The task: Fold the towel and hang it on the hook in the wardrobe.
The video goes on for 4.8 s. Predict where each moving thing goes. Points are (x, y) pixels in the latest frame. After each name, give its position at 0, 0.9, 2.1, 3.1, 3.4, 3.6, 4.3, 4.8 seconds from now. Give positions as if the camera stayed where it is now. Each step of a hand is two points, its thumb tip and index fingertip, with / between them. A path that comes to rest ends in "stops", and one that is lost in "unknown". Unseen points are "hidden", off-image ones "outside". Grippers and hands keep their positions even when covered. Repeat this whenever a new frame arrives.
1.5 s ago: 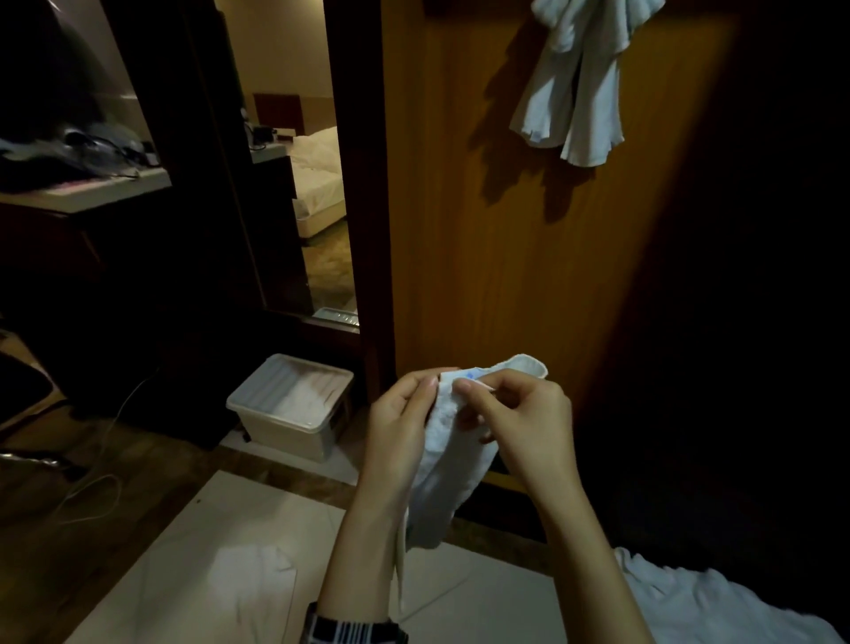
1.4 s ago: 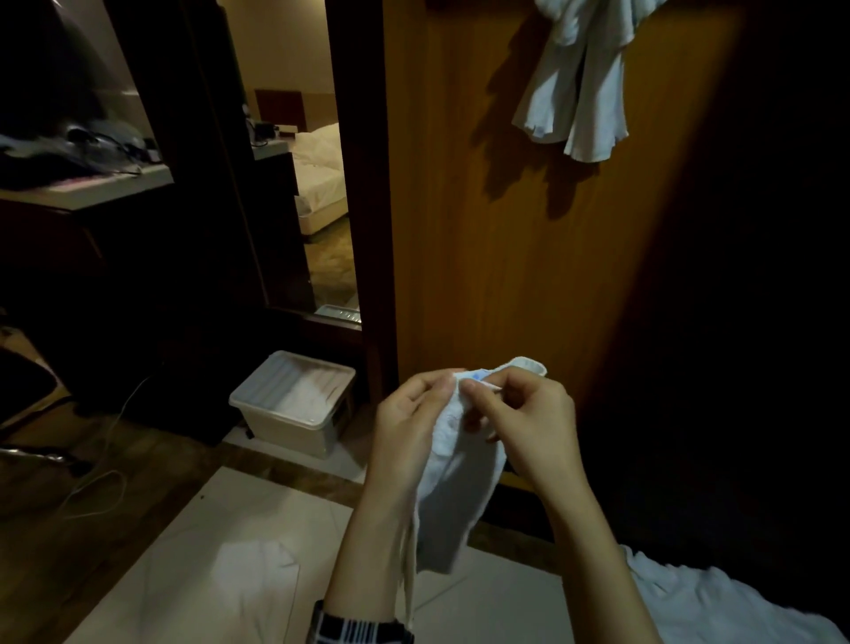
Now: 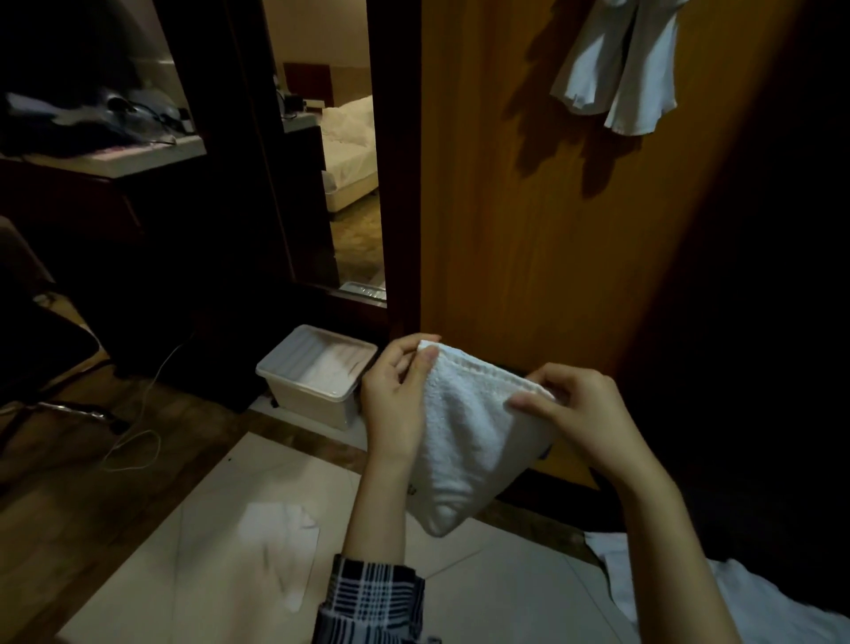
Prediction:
white towel with blue flower: (471, 436) (461, 451) (473, 440) (481, 415) (474, 430) (479, 438) (501, 428) (447, 393)
left hand: (431, 345)/(439, 337) (418, 362)/(424, 354) (472, 350)/(475, 336) (485, 351)/(477, 315) (472, 349)/(469, 321) (482, 349)/(467, 308) (529, 375)/(528, 353) (415, 334)/(409, 333)
right hand: (503, 393)/(512, 395) (505, 434)/(499, 406) (484, 372)/(501, 360) (488, 336)/(518, 334) (489, 354)/(490, 339) (490, 351)/(490, 353) (476, 277)/(479, 292) (487, 385)/(464, 405)

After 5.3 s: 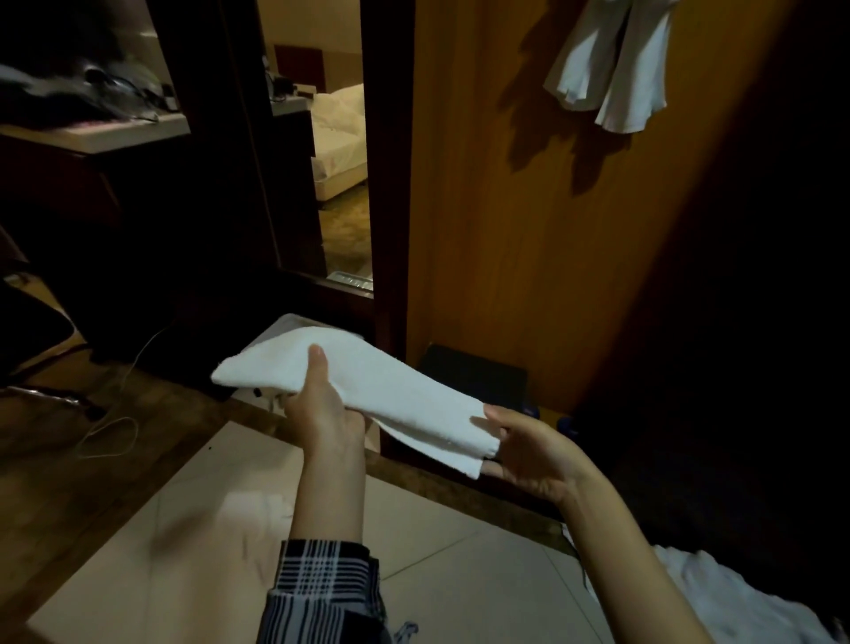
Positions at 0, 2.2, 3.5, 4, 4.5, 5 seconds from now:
white towel with blue flower: (372, 385) (447, 439) (454, 420) (456, 415) (452, 398) (443, 386)
left hand: (325, 345)/(307, 358) (375, 450)/(375, 463) (397, 434)/(410, 445) (400, 427)/(416, 414) (391, 380)/(390, 379) (387, 353)/(395, 345)
right hand: (476, 413)/(456, 413) (520, 409)/(518, 422) (532, 406)/(526, 391) (541, 408)/(530, 390) (554, 413)/(535, 387) (553, 393)/(533, 386)

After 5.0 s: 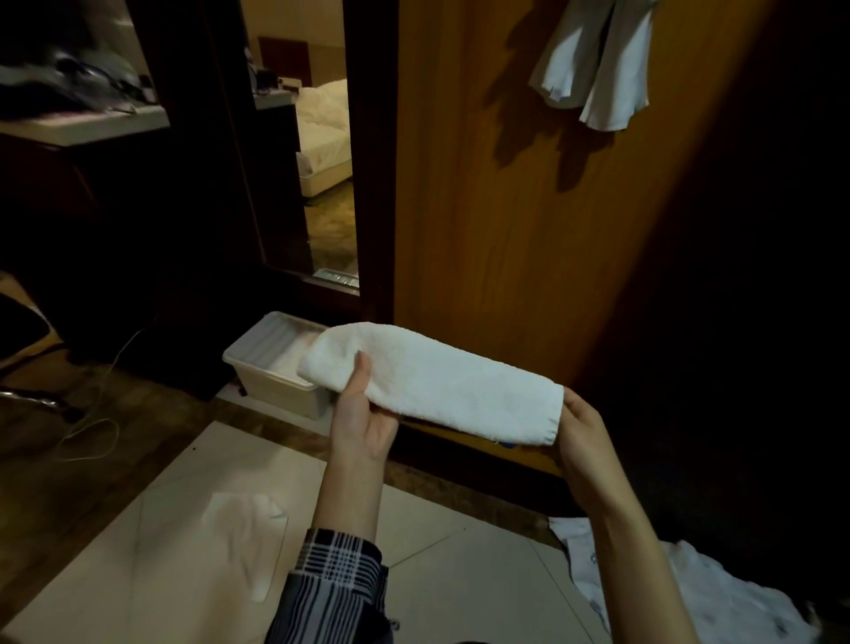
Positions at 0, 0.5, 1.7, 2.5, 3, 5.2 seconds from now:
white towel with blue flower: (428, 382) (409, 374) (486, 175) outside outside outside
left hand: (370, 350)/(379, 342) (365, 345)/(354, 338) (382, 198)/(367, 132) outside outside outside
right hand: (536, 388)/(517, 382) (516, 416)/(510, 401) (610, 169)/(612, 149) outside outside outside

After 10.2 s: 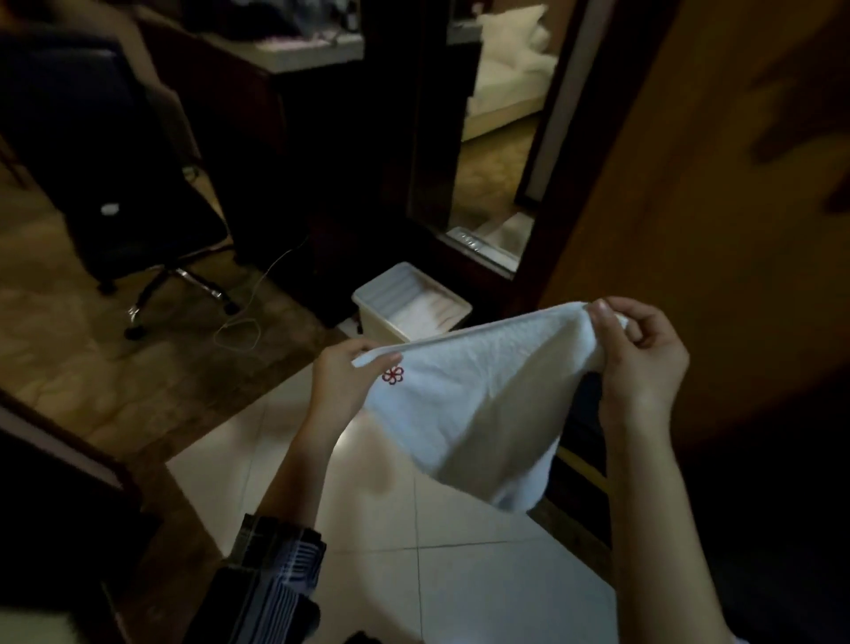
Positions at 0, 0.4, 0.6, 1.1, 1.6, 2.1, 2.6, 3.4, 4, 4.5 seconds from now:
white towel with red flower: (489, 405) (559, 444) (567, 468) (626, 555) (668, 609) (642, 615) (641, 603) (641, 575) (645, 573) (660, 602)
left hand: (400, 357)/(392, 355) (535, 374)/(536, 382) (590, 402)/(597, 401) (747, 526)/(784, 546) (804, 557)/(834, 595) (833, 605)/outside (838, 624)/(848, 640) (733, 549)/(747, 563) (796, 592)/(827, 615) (843, 605)/outside
right hand: (596, 301)/(603, 298) (743, 431)/(754, 432) (719, 478)/(719, 473) (756, 609)/(766, 550) (818, 616)/(831, 620) (817, 601)/(836, 600) outside outside outside outside

